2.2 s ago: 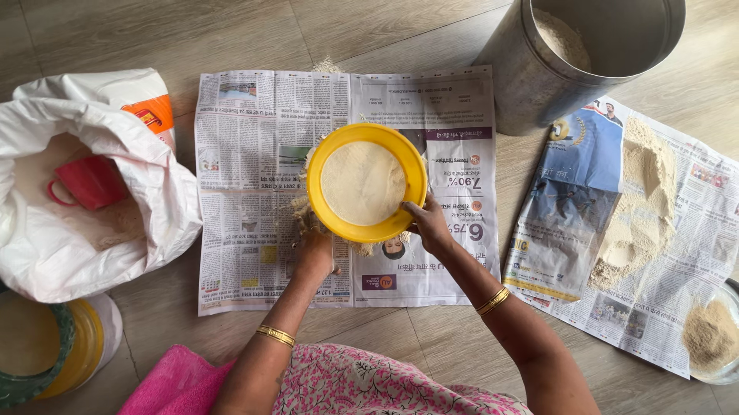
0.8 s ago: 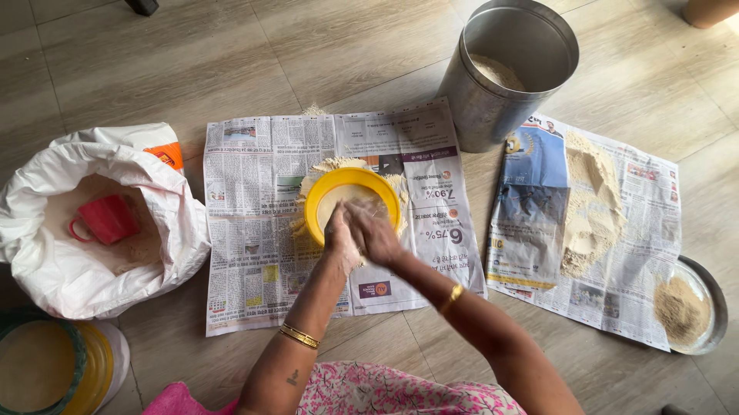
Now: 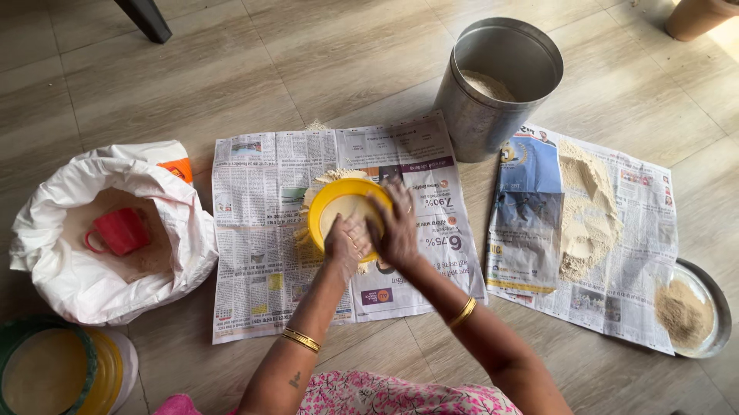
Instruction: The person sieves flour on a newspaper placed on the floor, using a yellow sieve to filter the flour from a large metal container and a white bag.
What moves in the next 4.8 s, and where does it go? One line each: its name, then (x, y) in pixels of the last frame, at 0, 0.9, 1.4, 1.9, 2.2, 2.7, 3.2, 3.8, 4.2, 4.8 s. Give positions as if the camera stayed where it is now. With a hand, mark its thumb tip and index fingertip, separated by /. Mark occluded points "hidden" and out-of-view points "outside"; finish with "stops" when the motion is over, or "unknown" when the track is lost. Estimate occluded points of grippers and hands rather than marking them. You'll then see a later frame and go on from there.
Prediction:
left hand: (337, 213)/(364, 211) (359, 209)/(378, 215) (312, 244)/(310, 217) (325, 256)/(321, 229) (347, 259)/(343, 234) (358, 246)/(353, 222) (354, 214)/(335, 225) (327, 186)/(319, 191) (328, 179)/(324, 182) (330, 147)/(351, 163)
right hand: (366, 220)/(369, 200) (397, 224)/(392, 213) (397, 236)/(394, 216) (397, 238)/(393, 217) (399, 238)/(394, 218) (400, 239)/(395, 219) (397, 235)/(392, 215) (347, 177)/(338, 168) (350, 199)/(340, 164) (360, 204)/(347, 169)

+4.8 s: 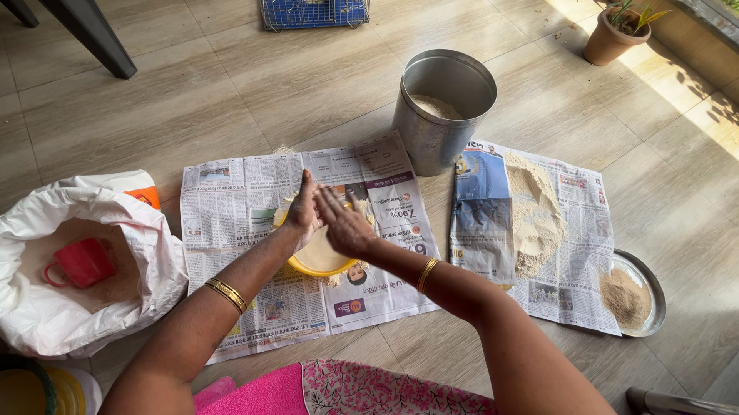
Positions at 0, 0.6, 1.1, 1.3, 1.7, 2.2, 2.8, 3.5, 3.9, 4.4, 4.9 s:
red plastic cup: (84, 262) (84, 262) (81, 252) (88, 249) (87, 246) (33, 247) stops
white flour bag: (90, 265) (90, 265) (90, 265) (90, 265) (90, 265) (90, 265) (87, 242) (42, 204) (50, 221) (84, 221) (96, 229)
left hand: (301, 172)/(323, 186) (231, 197)/(224, 196) (84, 249)/(84, 248) (94, 247)/(96, 246) (105, 241)/(103, 235) (154, 276)/(122, 283) (150, 303)/(149, 299) outside (96, 265)/(98, 269) (7, 217)/outside (18, 235)/outside
right hand: (334, 225)/(319, 192) (349, 243)/(340, 222) (338, 243)/(329, 227) (333, 241)/(325, 225) (332, 246)/(324, 231) (322, 248)/(315, 235) (206, 272)/(213, 259) (219, 245)/(222, 236) (230, 250)/(230, 244) (202, 231)/(179, 212) (159, 275)/(149, 268)

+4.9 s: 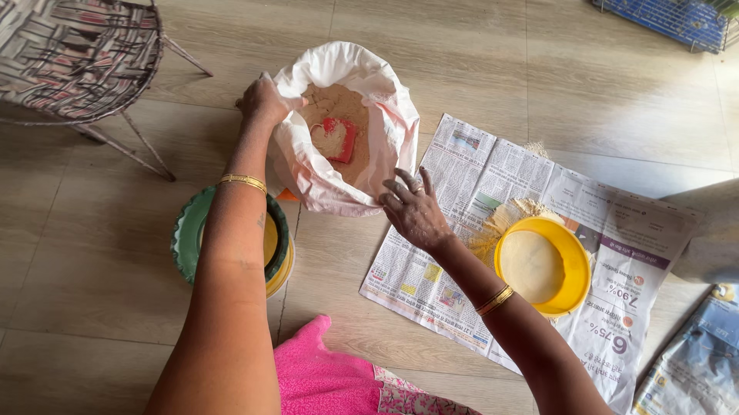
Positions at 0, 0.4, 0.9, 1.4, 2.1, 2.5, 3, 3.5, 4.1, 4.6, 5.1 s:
red plastic cup: (336, 139) (336, 139) (336, 139) (336, 139) (349, 144) (358, 129) (339, 127) (329, 122) (379, 140) (352, 149) (370, 147)
white flour bag: (345, 129) (351, 130) (346, 143) stops
left hand: (304, 106)/(269, 83) (300, 86)/(293, 87) (290, 97)/(280, 94) (329, 194)/(327, 191) (330, 140)/(325, 141) (350, 149)/(347, 151) (341, 158)/(338, 160) (340, 144)/(338, 145) (376, 136)/(382, 142) (342, 138)/(341, 149) (344, 132)/(338, 145)
right hand: (383, 208)/(379, 197) (395, 220)/(392, 216) (393, 231)/(387, 226) (385, 229)/(360, 211) (411, 232)/(394, 224) (417, 237)/(405, 231) (423, 241)/(408, 233) (438, 243)/(421, 234) (441, 242)/(425, 233) (441, 246)/(425, 236) (469, 246)/(455, 235)

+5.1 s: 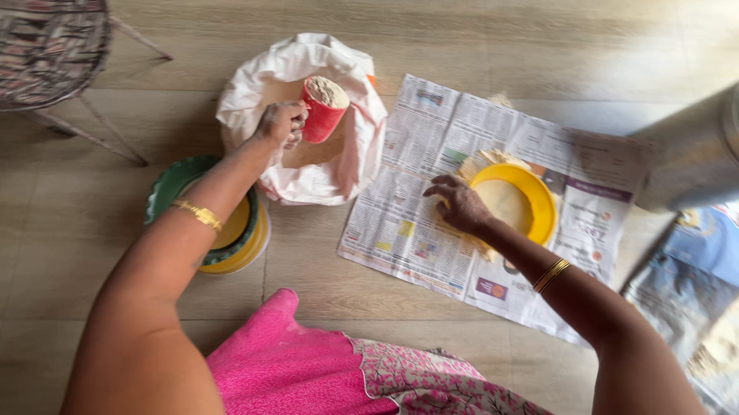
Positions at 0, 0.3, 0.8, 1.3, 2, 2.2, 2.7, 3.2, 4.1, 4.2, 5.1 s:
red plastic cup: (322, 111) (394, 114) (513, 171) (521, 188) (532, 195) (532, 198) (532, 201) (529, 196) (536, 176) (534, 169) (325, 126)
left hand: (302, 105)/(298, 118) (370, 109)/(364, 125) (508, 186)/(505, 190) (493, 215)/(489, 211) (503, 220)/(504, 211) (501, 222)/(500, 215) (504, 227)/(503, 223) (529, 206)/(520, 212) (517, 171)/(507, 187) (514, 165)/(505, 181) (324, 125)/(314, 122)
right hand: (442, 206)/(427, 197) (521, 210)/(510, 196) (566, 236)/(556, 223) (563, 211)/(593, 171) (554, 222)/(574, 183) (553, 224)/(573, 178) (550, 231)/(562, 183) (558, 230)/(570, 196) (549, 236)/(547, 216) (550, 234)/(547, 216) (545, 233)/(537, 217)

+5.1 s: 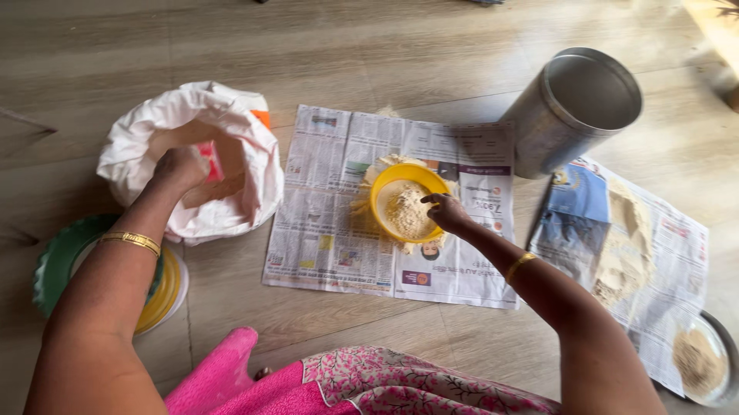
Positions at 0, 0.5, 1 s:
red plastic cup: (206, 163) (201, 183) (201, 183)
left hand: (204, 162)/(194, 161) (302, 159)/(297, 160) (373, 179)/(366, 166)
right hand: (431, 213)/(422, 202) (437, 213)/(431, 203) (447, 212)/(444, 198)

